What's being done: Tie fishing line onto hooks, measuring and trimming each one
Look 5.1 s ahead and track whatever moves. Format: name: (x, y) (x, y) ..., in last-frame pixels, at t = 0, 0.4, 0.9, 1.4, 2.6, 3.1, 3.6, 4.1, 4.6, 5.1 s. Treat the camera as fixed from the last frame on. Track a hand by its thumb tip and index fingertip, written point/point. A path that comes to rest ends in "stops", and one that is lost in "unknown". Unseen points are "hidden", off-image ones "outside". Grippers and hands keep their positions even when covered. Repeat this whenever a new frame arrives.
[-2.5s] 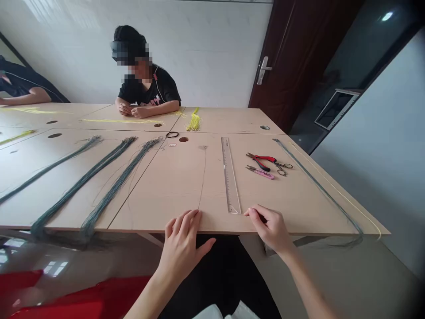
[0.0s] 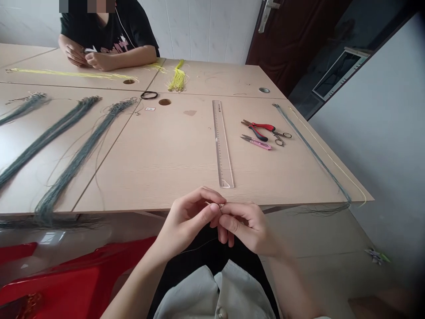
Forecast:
clear plastic ruler: (222, 144) (222, 144) (222, 144) (222, 144) (222, 144) (222, 144) (222, 144) (216, 173) (212, 189) (204, 195)
fishing hook with green line: (220, 207) (223, 213) (223, 214) (221, 214) (206, 192) (200, 193) (185, 180) (181, 171) (179, 171) (168, 173)
left hand: (219, 204)/(226, 207) (224, 203)/(223, 210) (225, 207)/(218, 204) (223, 209)/(218, 212) (209, 196)/(206, 208) (202, 198)/(201, 206) (186, 182)/(186, 192) (181, 173)/(181, 183) (178, 175)/(178, 184) (169, 175)/(168, 187)
right hand: (219, 217)/(211, 229) (223, 220)/(212, 234) (229, 209)/(224, 217) (225, 220)/(226, 227) unknown

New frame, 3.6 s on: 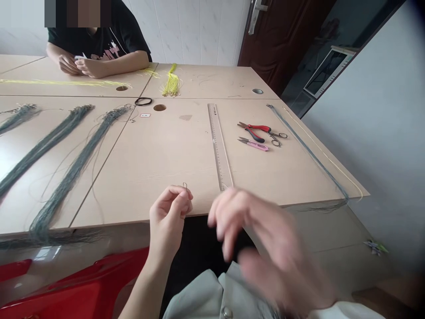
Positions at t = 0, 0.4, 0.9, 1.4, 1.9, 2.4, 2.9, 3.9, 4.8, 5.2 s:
clear plastic ruler: (220, 148) (216, 178) (212, 194) (205, 201) (283, 183) (259, 177) (256, 178) (251, 180) (252, 177) (253, 176)
fishing hook with green line: (185, 186) (179, 177) (177, 179) (165, 180) (199, 186) (210, 183) (214, 186) (215, 188) (215, 182) (216, 182)
left hand: (187, 190)/(187, 200) (181, 180)/(182, 190) (178, 182)/(179, 191) (169, 184)/(168, 196) (201, 190)/(200, 203) (211, 185)/(211, 194) (217, 189)/(216, 195) (217, 195)/(218, 193) (218, 187)/(218, 189) (219, 188)/(218, 190)
right hand: (227, 214)/(221, 209) (224, 242)/(219, 223) (202, 227)/(203, 254) (187, 260)/(173, 252) (255, 200)/(252, 199) (244, 184)/(251, 178) unknown

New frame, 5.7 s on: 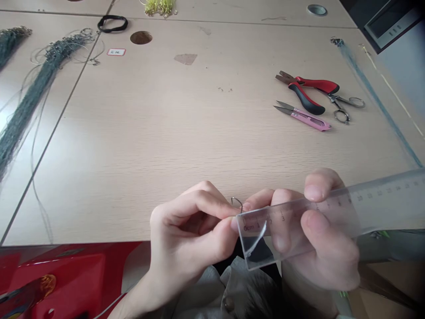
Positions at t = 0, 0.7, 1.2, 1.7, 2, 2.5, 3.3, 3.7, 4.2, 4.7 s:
clear plastic ruler: hidden hidden hidden hidden hidden hidden hidden (260, 132) (252, 128) (252, 128)
fishing hook with green line: (238, 205) (237, 205) (238, 206) (237, 206) (237, 206) (237, 206) (230, 200) (232, 196) (234, 192) (246, 194)
left hand: (242, 218)/(246, 232) (241, 220)/(243, 234) (242, 222)/(244, 235) (242, 221)/(243, 234) (238, 222)/(241, 233) (241, 225)/(241, 236) (234, 206)/(225, 229) unknown
right hand: (307, 212)/(323, 205) (307, 211)/(323, 204) (307, 212)/(320, 204) (308, 213)/(321, 205) (309, 213)/(321, 206) (308, 214)/(318, 206) (326, 182)/(302, 196) (257, 156)/(251, 163) (272, 173)/(266, 174) (252, 193)/(248, 200)

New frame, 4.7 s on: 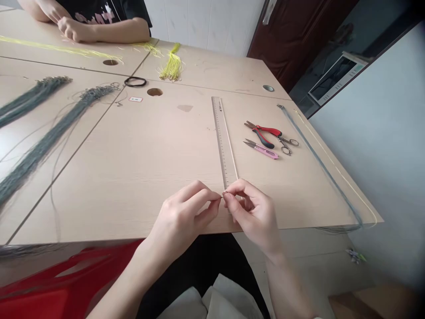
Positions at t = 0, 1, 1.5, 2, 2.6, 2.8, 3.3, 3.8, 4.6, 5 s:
fishing hook with green line: (222, 196) (222, 201) (220, 201) (219, 201) (220, 203) (221, 204) (224, 203) (222, 206) stops
right hand: (226, 194)/(224, 201) (231, 195)/(228, 214) (223, 200)/(225, 209) (224, 198)/(223, 205) (225, 196)/(226, 213) (226, 197)/(225, 207) (225, 202)/(228, 211) (222, 206)/(226, 212) stops

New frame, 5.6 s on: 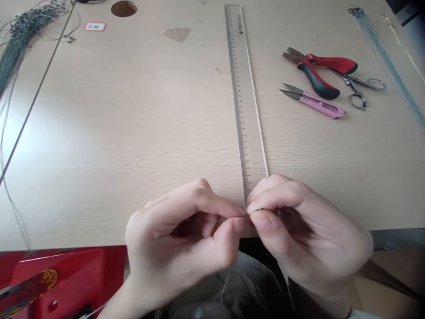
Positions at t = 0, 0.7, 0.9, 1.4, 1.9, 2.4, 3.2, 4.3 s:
fishing hook with green line: (247, 215) (247, 215) (247, 215) (253, 216) (255, 218) (256, 221) (255, 221) (252, 220)
left hand: (237, 216)/(241, 230) (237, 215)/(241, 229) (236, 217)/(241, 232) (241, 219)/(242, 233) (243, 223)/(246, 233) (243, 221)/(247, 231) (241, 222)/(247, 234) (238, 219)/(242, 234)
right hand: (244, 218)/(252, 226) (245, 217)/(250, 224) (251, 217)/(250, 226) (255, 212)/(270, 241) (262, 208)/(267, 240) (261, 215)/(270, 243) (260, 213)/(270, 240) (247, 219)/(253, 234)

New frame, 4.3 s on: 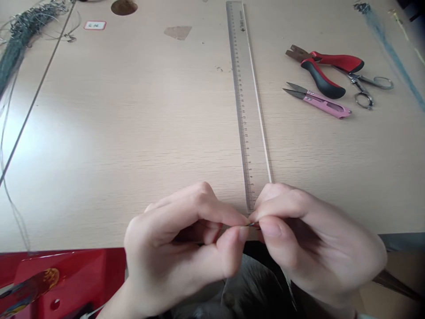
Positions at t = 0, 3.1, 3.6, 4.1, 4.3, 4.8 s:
right hand: (249, 223)/(255, 238) (282, 55)/(281, 57) (228, 98)/(224, 91) (233, 97)/(223, 93) stops

